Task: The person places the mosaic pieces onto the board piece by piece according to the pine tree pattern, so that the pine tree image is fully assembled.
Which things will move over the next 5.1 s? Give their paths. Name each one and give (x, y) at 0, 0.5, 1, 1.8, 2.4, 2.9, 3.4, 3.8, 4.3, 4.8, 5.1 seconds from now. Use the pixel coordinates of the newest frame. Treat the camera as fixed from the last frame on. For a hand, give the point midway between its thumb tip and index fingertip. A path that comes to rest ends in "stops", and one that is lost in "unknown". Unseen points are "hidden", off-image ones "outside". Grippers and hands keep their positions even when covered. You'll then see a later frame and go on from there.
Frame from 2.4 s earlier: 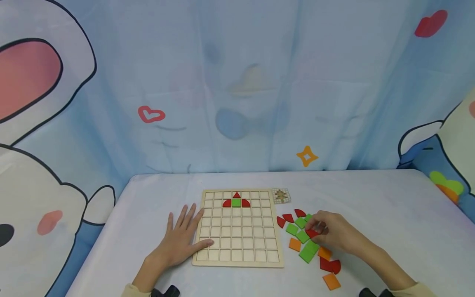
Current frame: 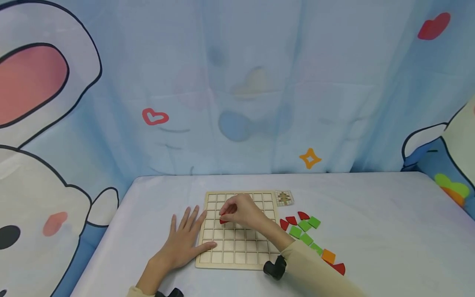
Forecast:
right hand: (236, 215) (231, 210) (233, 210) (233, 212) (235, 211) (275, 238) (314, 262) (313, 260) (314, 259) stops

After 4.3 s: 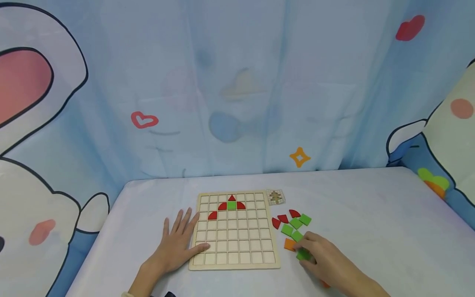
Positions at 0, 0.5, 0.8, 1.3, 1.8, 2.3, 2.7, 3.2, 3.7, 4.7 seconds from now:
green square mosaic piece: (303, 254) (303, 255) (303, 254) (302, 255) (265, 241) (230, 214) (221, 215) stops
right hand: (306, 255) (307, 254) (307, 253) (310, 253) (275, 238) (242, 210) (233, 210) (233, 210) (233, 211) (244, 219)

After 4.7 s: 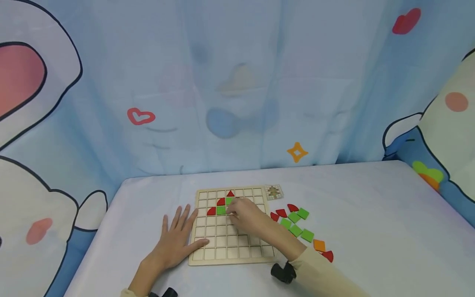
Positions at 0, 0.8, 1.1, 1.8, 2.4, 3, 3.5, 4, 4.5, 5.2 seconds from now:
orange square mosaic piece: (319, 245) (319, 244) (319, 245) (320, 246) (318, 243) (256, 215) (231, 210) stops
right hand: (242, 215) (321, 242) (324, 242) (327, 243) (321, 240) (267, 213) (243, 205) stops

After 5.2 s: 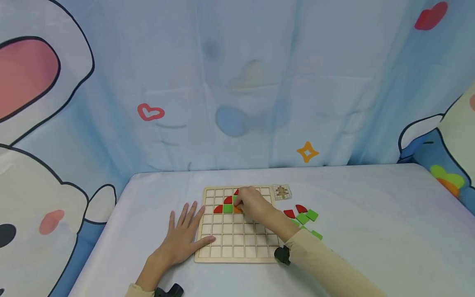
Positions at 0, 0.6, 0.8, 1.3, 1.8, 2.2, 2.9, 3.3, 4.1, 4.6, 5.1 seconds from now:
green square mosaic piece: (316, 235) (316, 235) (316, 235) (316, 235) (316, 235) (316, 237) (316, 236) (316, 236) (294, 226) (252, 211) (248, 209)
right hand: (250, 205) (249, 205) (250, 206) (269, 211) (314, 231) (323, 236) (324, 234) (324, 233) (303, 225) (264, 207) (259, 205)

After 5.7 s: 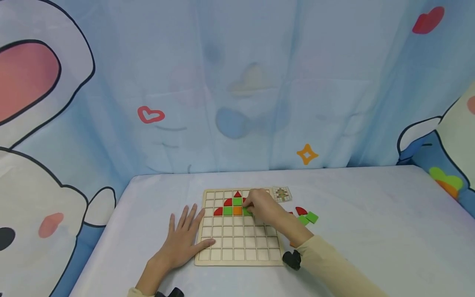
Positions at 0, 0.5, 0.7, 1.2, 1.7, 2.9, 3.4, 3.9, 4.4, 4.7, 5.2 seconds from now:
red quarter-circle mosaic piece: hidden hidden hidden hidden (282, 220) (283, 220) (284, 220) (276, 212) (276, 213) (270, 218) (265, 213)
right hand: (258, 207) (258, 208) (259, 208) (262, 210) (292, 219) (293, 222) (293, 221) (285, 215) (281, 218) (278, 219) (274, 213)

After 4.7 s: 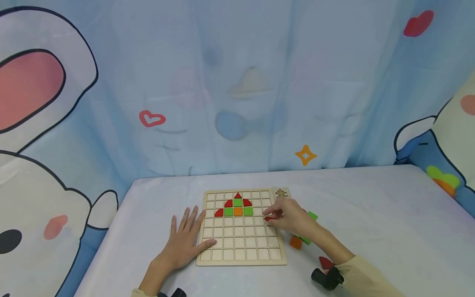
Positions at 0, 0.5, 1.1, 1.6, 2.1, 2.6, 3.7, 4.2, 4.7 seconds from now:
red quarter-circle mosaic piece: (270, 218) (265, 213) (259, 211) stops
right hand: (277, 219) (274, 213) (268, 206) (267, 206) (268, 207) (269, 208) (312, 211) (300, 213) (300, 213)

